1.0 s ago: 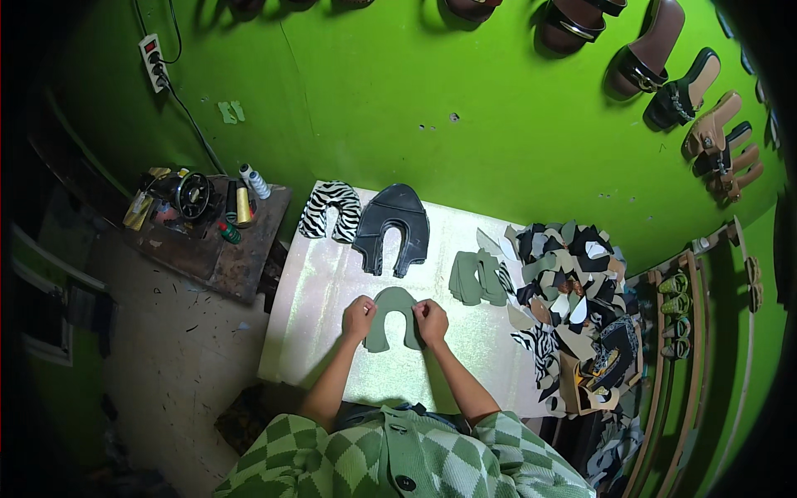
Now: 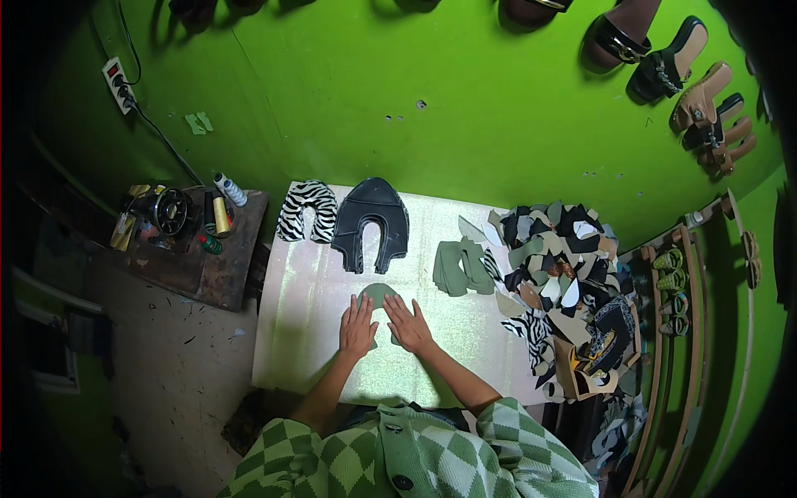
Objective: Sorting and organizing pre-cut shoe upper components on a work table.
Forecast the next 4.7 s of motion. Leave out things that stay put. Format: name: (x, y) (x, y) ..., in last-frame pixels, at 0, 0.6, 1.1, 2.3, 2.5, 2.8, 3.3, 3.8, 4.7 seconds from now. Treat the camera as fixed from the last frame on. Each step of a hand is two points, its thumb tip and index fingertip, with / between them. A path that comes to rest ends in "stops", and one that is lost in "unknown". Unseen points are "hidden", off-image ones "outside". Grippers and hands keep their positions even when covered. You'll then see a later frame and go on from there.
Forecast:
green U-shaped shoe upper piece: (457, 259) (454, 257) (452, 259) (465, 340) stops
green half-moon toe cap: hidden hidden hidden hidden hidden hidden hidden (546, 292) (468, 340)
white half-moon piece: (570, 294) (570, 294) (570, 294) (570, 294) (570, 294) (570, 294) (565, 294) (559, 294) (479, 330)
left hand: (377, 323)/(369, 299) (413, 286)/(412, 269) (445, 264)/(442, 249) (453, 356)/(458, 340) (449, 361)/(455, 343) (454, 348)/(457, 331) (465, 347)/(462, 331) (474, 342)/(468, 333) (462, 340)/(459, 326)
right hand: (390, 324)/(386, 303) (474, 283)/(474, 268) (467, 261)/(464, 239) (490, 351)/(486, 342) (493, 350)/(487, 343) (538, 305)/(539, 295) (550, 291)/(556, 277) (548, 299)/(548, 294) (486, 337)/(487, 327)

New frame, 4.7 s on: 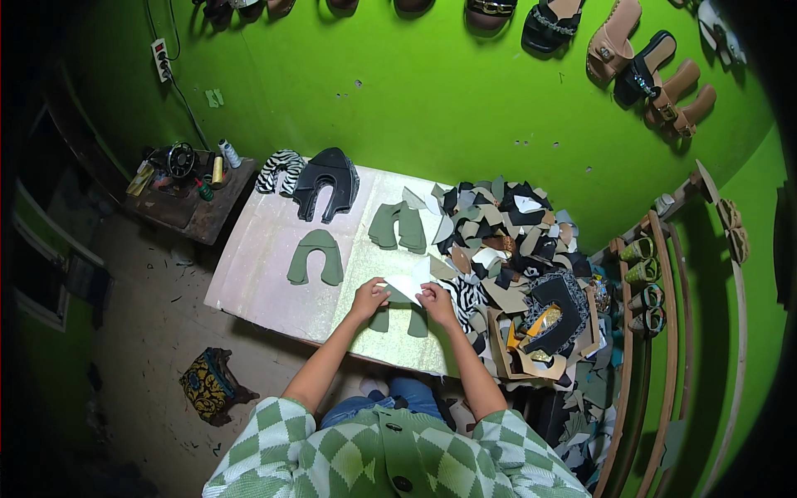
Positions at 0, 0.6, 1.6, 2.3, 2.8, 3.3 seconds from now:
green half-moon toe cap: (395, 294) (411, 272) (404, 290) stops
white half-moon piece: (408, 288) (465, 245) (482, 236) stops
left hand: (390, 293)/(390, 281) (397, 274)/(398, 268) (386, 291)/(383, 285) (382, 292)/(380, 285) (389, 306)/(395, 293) (391, 315)/(392, 295)
right hand: (415, 296)/(419, 287) (462, 259)/(467, 255) (415, 296)/(419, 294) (415, 297)/(422, 297) (410, 309)/(405, 296) (422, 311)/(416, 299)

